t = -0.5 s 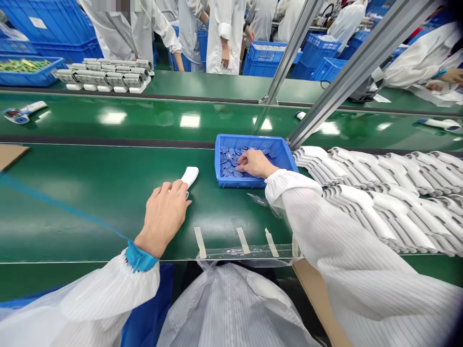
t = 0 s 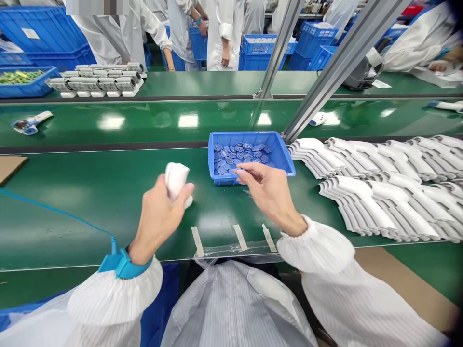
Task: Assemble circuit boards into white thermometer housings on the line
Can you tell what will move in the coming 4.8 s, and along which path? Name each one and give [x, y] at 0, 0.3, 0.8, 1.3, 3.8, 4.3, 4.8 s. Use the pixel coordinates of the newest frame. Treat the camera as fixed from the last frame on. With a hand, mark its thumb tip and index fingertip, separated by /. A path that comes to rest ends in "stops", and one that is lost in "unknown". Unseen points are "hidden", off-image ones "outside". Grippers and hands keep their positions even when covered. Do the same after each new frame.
white thermometer with blue trim: [177, 183] [213, 202] [226, 205] [223, 227] [212, 112] stops
thermometer body with circuit board: [30, 123] [30, 123] [30, 123] [30, 123] [30, 123] [121, 146] [166, 158]
left hand: [191, 189]/[182, 186] [227, 204]/[222, 201] [234, 210]/[226, 208] [214, 201]/[206, 224] unknown
right hand: [238, 172]/[234, 169] [228, 188]/[218, 183] [235, 201]/[225, 195] [228, 230]/[224, 227] unknown

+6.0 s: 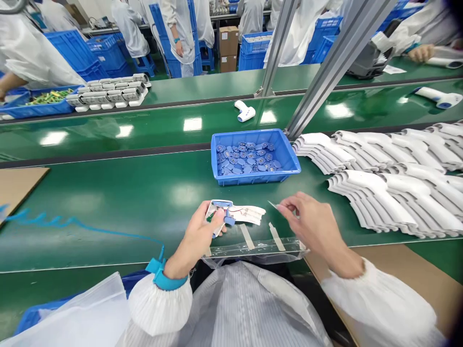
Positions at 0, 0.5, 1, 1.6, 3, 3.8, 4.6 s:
thermometer body with circuit board: [231, 214] [229, 215] [230, 207] [229, 216] hidden [228, 211] [185, 190]
white housing half shell: hidden [372, 185] [246, 221] [222, 221] hidden hidden hidden
left hand: [226, 209]/[226, 209] [235, 206]/[233, 206] [235, 205]/[240, 207] [238, 226]/[237, 217] [231, 233]/[234, 227] [214, 227]/[208, 223] [186, 194]/[179, 187]
right hand: [280, 204]/[283, 212] [384, 198]/[398, 201] [265, 222]/[266, 209] [219, 196]/[230, 212] [215, 199]/[228, 221] [236, 173]/[238, 186] [243, 155]/[235, 151]

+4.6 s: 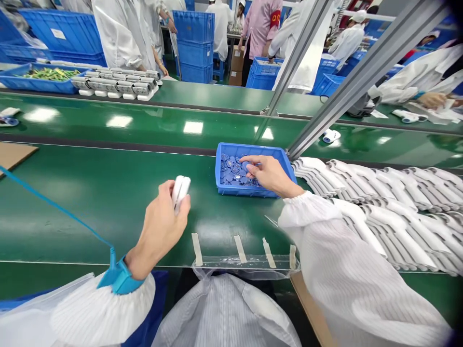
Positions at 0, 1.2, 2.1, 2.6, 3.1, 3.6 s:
thermometer body with circuit board: [180, 192] [240, 212] [236, 242] [239, 239] [223, 232] [306, 263]
left hand: [189, 198]/[181, 189] [237, 214]/[238, 216] [229, 207]/[216, 226] [228, 207]/[221, 221] [209, 191]/[214, 211] [316, 289]/[309, 259]
right hand: [247, 167]/[240, 163] [245, 210]/[239, 207] [227, 242]/[224, 233] [232, 236]/[229, 230] [219, 238]/[221, 242] [295, 271]/[282, 261]

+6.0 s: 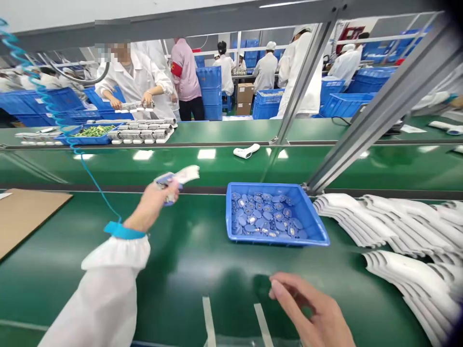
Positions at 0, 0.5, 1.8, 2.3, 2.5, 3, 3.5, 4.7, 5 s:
thermometer body with circuit board: [176, 180] [251, 321] [271, 325] [276, 334] [260, 334] [269, 327] outside [227, 292] [247, 312]
white housing half shell: hidden hidden [426, 291] [417, 290] [287, 320] [260, 316] [251, 327] hidden hidden
left hand: [183, 182]/[179, 184] [257, 297]/[245, 295] [256, 296]/[252, 291] [250, 281]/[259, 287] [252, 279]/[262, 282] [278, 325]/[262, 303] [266, 329]/[265, 315] [234, 269]/[226, 265] [256, 289]/[246, 282]
right hand: [274, 290]/[273, 292] [265, 293]/[267, 307] [358, 297]/[364, 288] [416, 314]/[426, 296] [318, 335]/[315, 313] [270, 300]/[267, 292] [259, 269]/[272, 315] [253, 241]/[246, 238] [263, 264]/[252, 262]

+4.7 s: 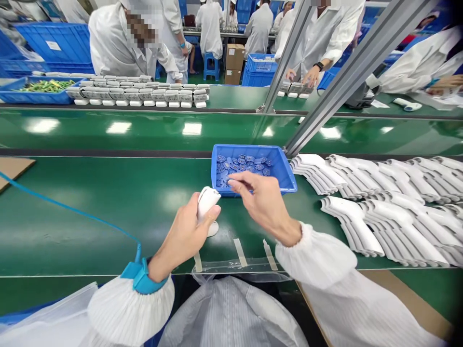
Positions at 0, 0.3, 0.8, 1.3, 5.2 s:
thermometer body with circuit board: [208, 205] [220, 217] [232, 216] [227, 231] [266, 119]
stack of white housing shells: [352, 225] [352, 225] [352, 225] [352, 225] [323, 208]
left hand: [216, 206]/[209, 207] [234, 218]/[226, 217] [239, 224]/[232, 222] [211, 211]/[209, 227] unknown
right hand: [233, 183]/[227, 183] [240, 198]/[232, 197] [238, 213]/[228, 204] [233, 236]/[230, 230] [315, 224]/[321, 211]

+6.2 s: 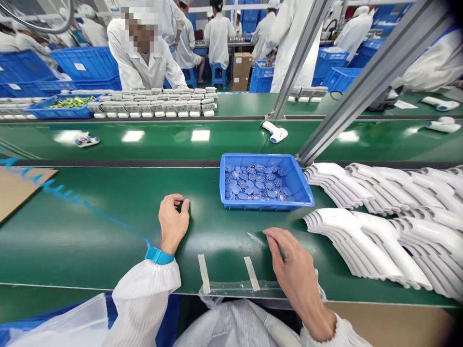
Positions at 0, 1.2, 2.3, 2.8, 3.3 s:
thermometer body with circuit board: [87, 141] [87, 141] [87, 141] [129, 128] [159, 120]
left hand: [187, 202]/[183, 199] [202, 171]/[200, 170] [203, 173]/[202, 171] unknown
right hand: [271, 239]/[265, 234] [250, 175]/[252, 168] [260, 145]/[265, 141] unknown

